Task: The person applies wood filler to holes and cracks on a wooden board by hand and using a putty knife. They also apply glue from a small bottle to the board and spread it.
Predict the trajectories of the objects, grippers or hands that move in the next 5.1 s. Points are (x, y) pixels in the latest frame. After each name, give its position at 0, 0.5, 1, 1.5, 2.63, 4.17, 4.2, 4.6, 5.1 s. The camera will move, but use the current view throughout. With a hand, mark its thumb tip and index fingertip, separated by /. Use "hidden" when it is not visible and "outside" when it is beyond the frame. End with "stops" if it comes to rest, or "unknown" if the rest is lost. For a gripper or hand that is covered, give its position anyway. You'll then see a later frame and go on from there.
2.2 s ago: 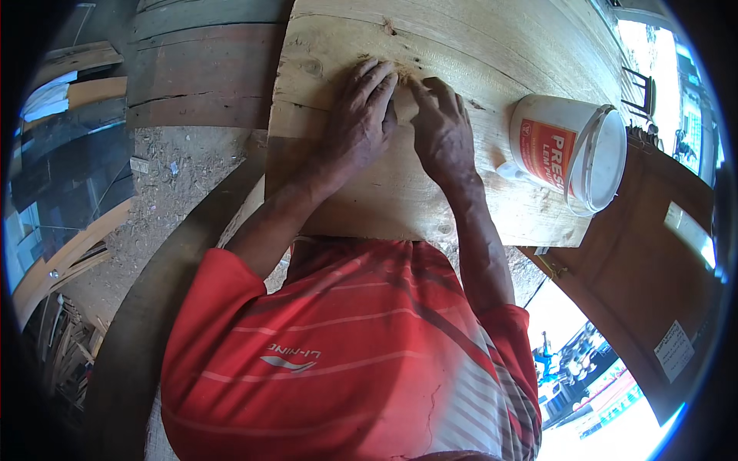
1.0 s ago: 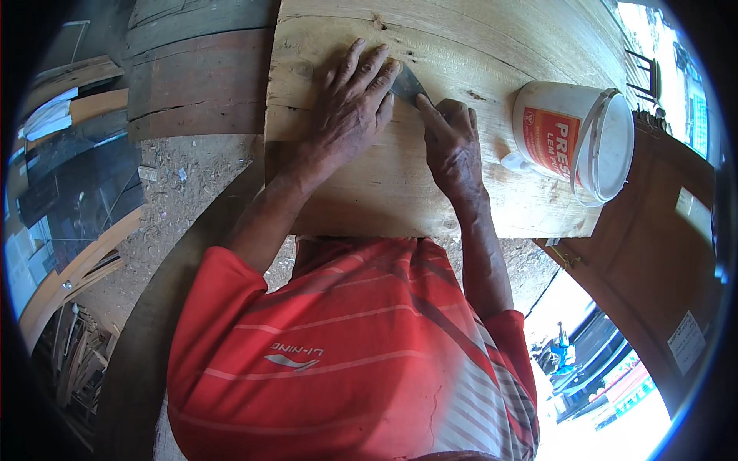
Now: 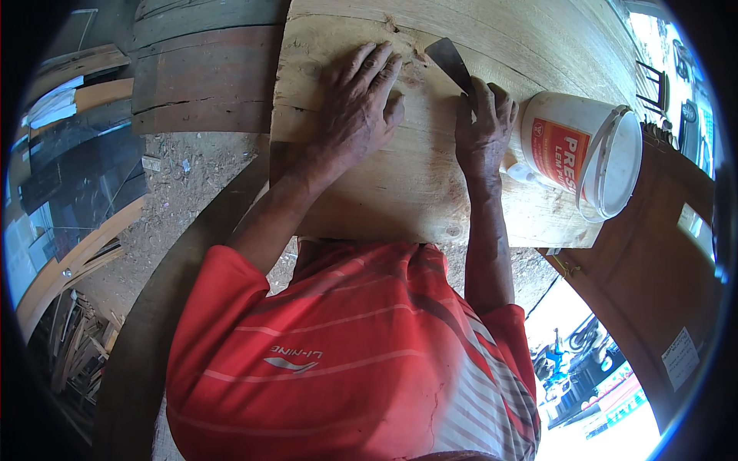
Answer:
putty knife with wooden handle: (461, 78) (464, 78) (478, 104) stops
left hand: (399, 97)/(398, 58) (408, 85)/(414, 45) (401, 78)/(398, 38) (401, 78)/(398, 42) (379, 61)/(392, 33) (379, 37)/(390, 17) (380, 36)/(389, 17) (375, 40)/(389, 24) (381, 44)/(396, 25)
right hand: (464, 99)/(473, 78) (438, 94)/(442, 65) (422, 90)/(420, 58) (440, 76)/(433, 49) (422, 93)/(427, 58) (601, 139)/(602, 122) (600, 141)/(601, 122) (598, 150)/(602, 134) (597, 150)/(607, 133)

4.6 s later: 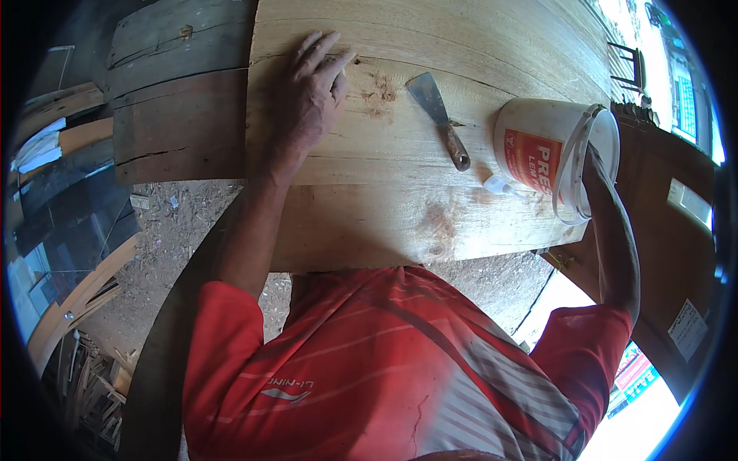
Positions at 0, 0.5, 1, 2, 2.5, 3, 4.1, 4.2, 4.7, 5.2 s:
left hand: (338, 71)/(349, 53) (344, 75)/(357, 53) (347, 73)/(353, 54) (343, 68)/(346, 51) (349, 75)/(359, 56) (346, 76)/(352, 57) (356, 81)/(357, 55) (358, 80)/(359, 53) (339, 73)/(342, 53) (325, 69)/(328, 50)
right hand: (577, 144)/(580, 126) (575, 144)/(584, 125) (613, 108)/(607, 88) (364, 54)/(361, 51) (389, 56)/(388, 51) (612, 134)/(611, 118) (455, 124)/(455, 116) (462, 122)/(462, 116) (367, 87)/(363, 72) (334, 84)/(339, 75)

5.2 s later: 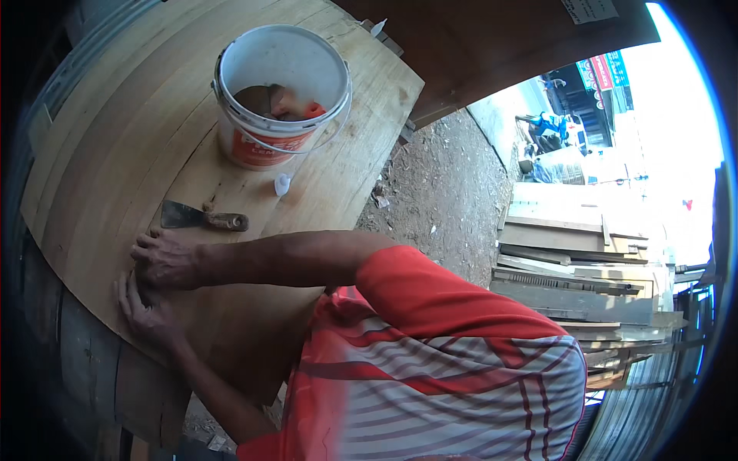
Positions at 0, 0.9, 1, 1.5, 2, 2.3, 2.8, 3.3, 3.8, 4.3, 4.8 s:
left hand: (140, 286)/(128, 275) (134, 285)/(117, 277) (130, 287)/(114, 280) (124, 287)/(113, 282) (137, 284)/(130, 275) (143, 284)/(128, 272) (141, 282)/(128, 273) (142, 281)/(130, 271) (137, 285)/(130, 280) (138, 285)/(125, 276) (142, 279)/(127, 264)
right hand: (155, 282)/(151, 273) (135, 280)/(136, 272) (138, 285)/(138, 276) (139, 289)/(137, 283) (159, 280)/(134, 271) (161, 267)/(132, 261) (161, 282)/(131, 268) (164, 287)/(136, 271) (158, 277)/(129, 261) (151, 269)/(123, 255) (156, 255)/(127, 252)

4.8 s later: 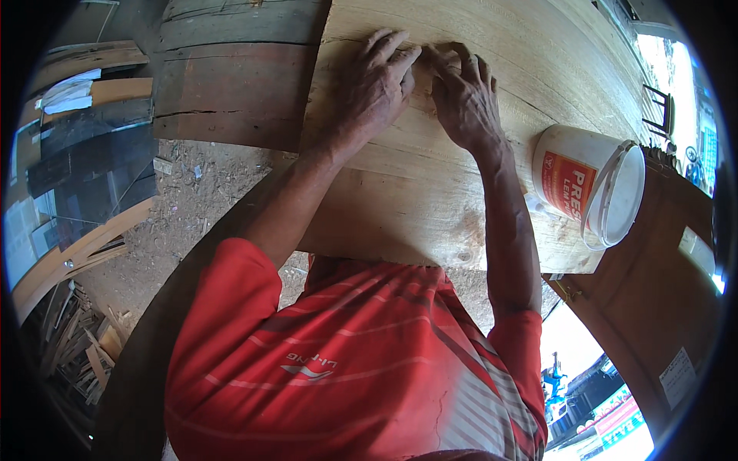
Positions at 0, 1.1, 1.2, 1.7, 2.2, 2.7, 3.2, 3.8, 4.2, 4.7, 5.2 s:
left hand: (405, 70)/(417, 49) (401, 61)/(409, 43) (403, 63)/(409, 44) (406, 71)/(411, 50) (424, 116)/(435, 94) (417, 109)/(428, 87) (418, 111)/(427, 89) (400, 82)/(405, 55) stops
right hand: (439, 84)/(433, 49) (443, 156)/(454, 123) (427, 150)/(437, 115) (430, 133)/(449, 98) (428, 136)/(448, 100) (431, 108)/(444, 77) (434, 127)/(452, 98) (411, 94)/(426, 58) (432, 85)/(448, 50) (435, 124)/(456, 88) (443, 129)/(457, 89)

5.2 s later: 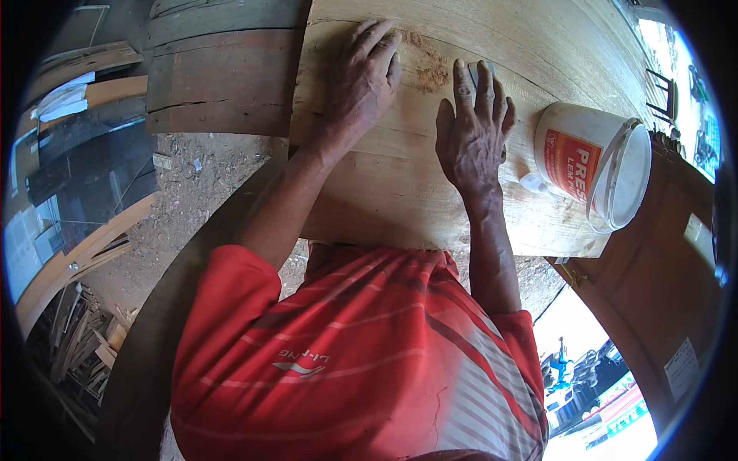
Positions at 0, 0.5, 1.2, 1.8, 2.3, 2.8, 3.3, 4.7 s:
putty knife with wooden handle: (496, 115) (496, 115) (496, 115) (496, 115) (496, 115) (497, 113) (467, 165) (457, 175)
left hand: (393, 56)/(396, 34) (393, 56)/(393, 34) (395, 57)/(396, 35) (389, 57)/(391, 35) (390, 55)/(391, 34) (390, 56)/(390, 34) (419, 106)/(426, 76) (474, 123)/(494, 101)
right hand: (438, 106)/(450, 64) (431, 114)/(455, 78) (428, 105)/(437, 71) (430, 109)/(447, 76) (416, 110)/(436, 73) (478, 140)/(488, 112) (455, 194)/(469, 168) (477, 140)/(498, 116)

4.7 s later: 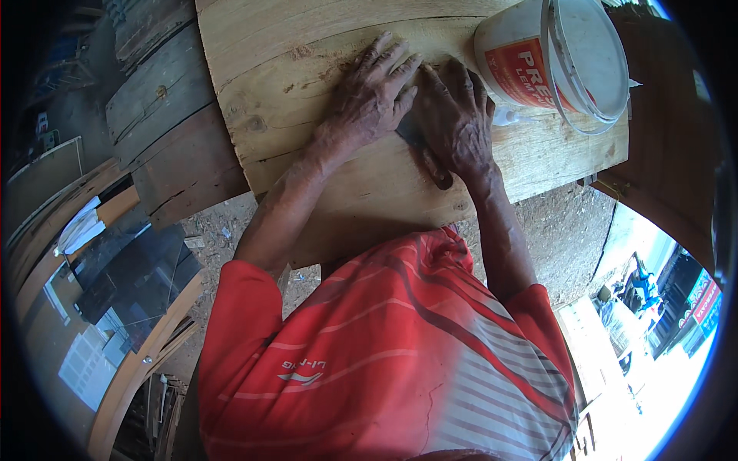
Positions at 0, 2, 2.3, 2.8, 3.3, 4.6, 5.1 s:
left hand: (412, 89)/(418, 58) (415, 80)/(418, 56) (415, 82)/(417, 58) (407, 70)/(412, 45) (409, 77)/(415, 50) (400, 71)/(408, 47) (398, 70)/(406, 48)

